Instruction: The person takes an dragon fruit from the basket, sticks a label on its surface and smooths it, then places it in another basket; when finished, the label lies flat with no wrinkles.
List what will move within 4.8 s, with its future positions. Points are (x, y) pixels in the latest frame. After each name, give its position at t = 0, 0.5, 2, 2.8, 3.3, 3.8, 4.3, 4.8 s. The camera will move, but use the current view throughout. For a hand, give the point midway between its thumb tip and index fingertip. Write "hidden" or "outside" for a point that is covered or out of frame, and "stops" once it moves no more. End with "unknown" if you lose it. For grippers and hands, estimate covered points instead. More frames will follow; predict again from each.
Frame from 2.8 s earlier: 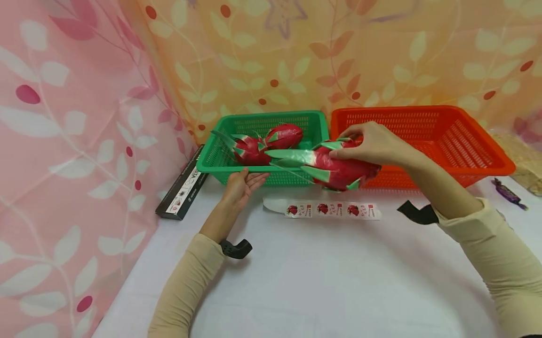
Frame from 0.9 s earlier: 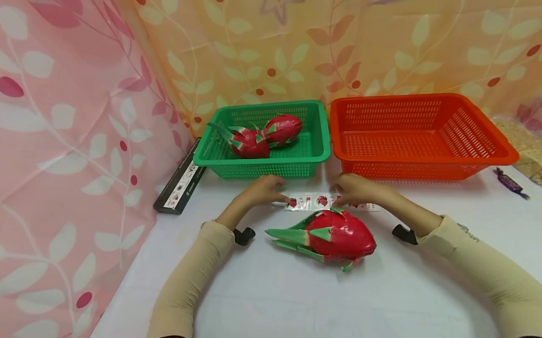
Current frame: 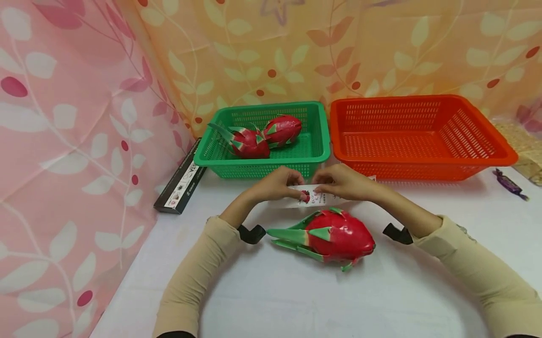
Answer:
white label with dragon fruit picture: (311, 196) (312, 190) (314, 188) (317, 181) (320, 177) (321, 181) (324, 184) (323, 177)
white label with dragon fruit picture: hidden hidden (337, 193) (336, 192) (331, 198) (327, 203) stops
left hand: (304, 196) (300, 179) (302, 174) (296, 179) (292, 183) (297, 175) (314, 178) (310, 171)
right hand: (314, 191) (316, 183) (310, 183) (315, 175) (318, 168) (318, 172) (318, 175) (332, 163)

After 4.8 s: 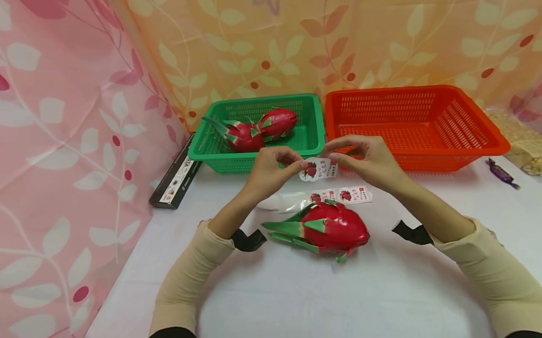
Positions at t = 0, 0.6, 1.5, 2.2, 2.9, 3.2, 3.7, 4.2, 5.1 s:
white label with dragon fruit picture: (318, 169) (332, 201) (349, 226) (349, 226) (349, 225) (347, 226) (346, 227) (346, 226) (336, 224)
left hand: (305, 164) (319, 202) (331, 232) (334, 230) (336, 235) (335, 237) (330, 237) (312, 224) (242, 154)
right hand: (327, 155) (346, 185) (352, 211) (350, 210) (361, 210) (360, 222) (357, 218) (355, 207) (314, 220)

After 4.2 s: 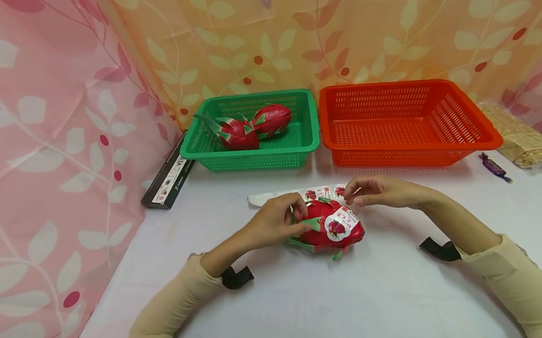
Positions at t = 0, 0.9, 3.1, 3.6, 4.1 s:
red dragon fruit with green tips: (326, 226) (323, 228) hidden (423, 125) (415, 125)
white label with dragon fruit picture: (341, 223) (331, 222) hidden (441, 124) (432, 122)
left hand: (307, 222) (235, 152) stops
right hand: (350, 204) (309, 218) unknown

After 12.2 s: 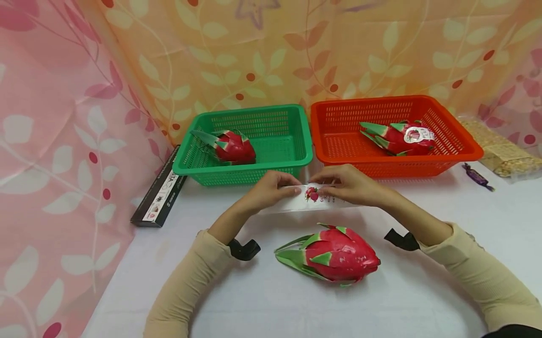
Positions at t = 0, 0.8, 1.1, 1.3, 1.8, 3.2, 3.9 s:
white label with dragon fruit picture: (319, 194) (324, 190) (327, 184) (330, 188) (327, 197) (354, 255) (349, 255)
left hand: (301, 191) (296, 188) (293, 194) (296, 190) (320, 186) (338, 259) (327, 256)
right hand: (314, 191) (320, 180) (326, 175) (328, 176) (326, 186) (359, 242) (356, 242)

